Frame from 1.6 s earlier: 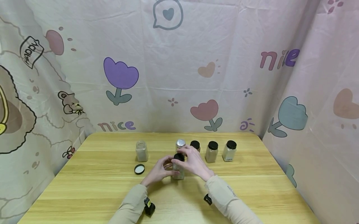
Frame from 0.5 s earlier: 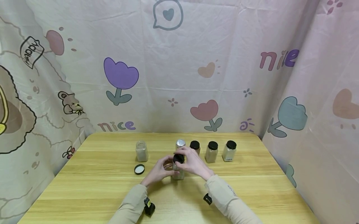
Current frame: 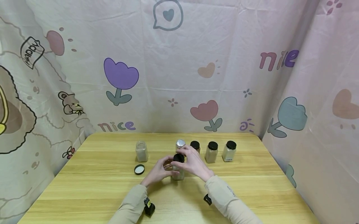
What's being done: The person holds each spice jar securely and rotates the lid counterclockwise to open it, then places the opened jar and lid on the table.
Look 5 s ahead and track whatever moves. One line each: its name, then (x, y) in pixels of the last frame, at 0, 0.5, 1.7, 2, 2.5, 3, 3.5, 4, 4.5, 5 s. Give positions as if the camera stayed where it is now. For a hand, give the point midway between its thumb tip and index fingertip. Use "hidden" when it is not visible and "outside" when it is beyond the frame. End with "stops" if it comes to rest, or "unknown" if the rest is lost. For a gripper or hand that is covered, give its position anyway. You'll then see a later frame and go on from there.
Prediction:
glass jar of gray spice: (178, 171) (178, 171) (178, 171) (178, 171) (178, 172) (178, 171) (178, 172) (178, 171) (175, 167) (169, 161)
left hand: (174, 168) (175, 168) (174, 168) (175, 168) (175, 168) (174, 168) (175, 168) (174, 168) (171, 166) (164, 160)

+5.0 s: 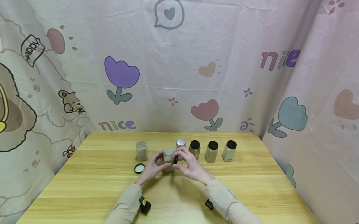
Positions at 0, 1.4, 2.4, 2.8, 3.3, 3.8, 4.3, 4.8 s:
glass jar of gray spice: (169, 161) (161, 149) stops
black lid with white liner: (176, 161) (169, 171) (163, 169) (161, 167) stops
left hand: (164, 159) (153, 149) (148, 151) (148, 152) (146, 152) (146, 151) (157, 152) (171, 150)
right hand: (168, 164) (163, 173) (158, 169) (154, 168) (162, 171) (175, 171) (180, 169) (186, 171)

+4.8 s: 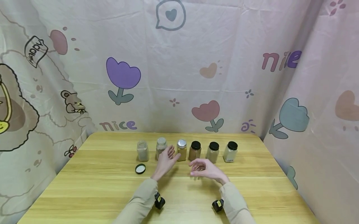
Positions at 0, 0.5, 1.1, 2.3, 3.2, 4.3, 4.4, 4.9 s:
glass jar of yellow-brown spice: (182, 152) (181, 152) (182, 154) (183, 171) stops
silver metal lid: (182, 143) (182, 143) (182, 145) (185, 161) stops
left hand: (172, 151) (179, 149) (178, 150) (181, 170) stops
right hand: (187, 172) (187, 172) (187, 169) (178, 165) stops

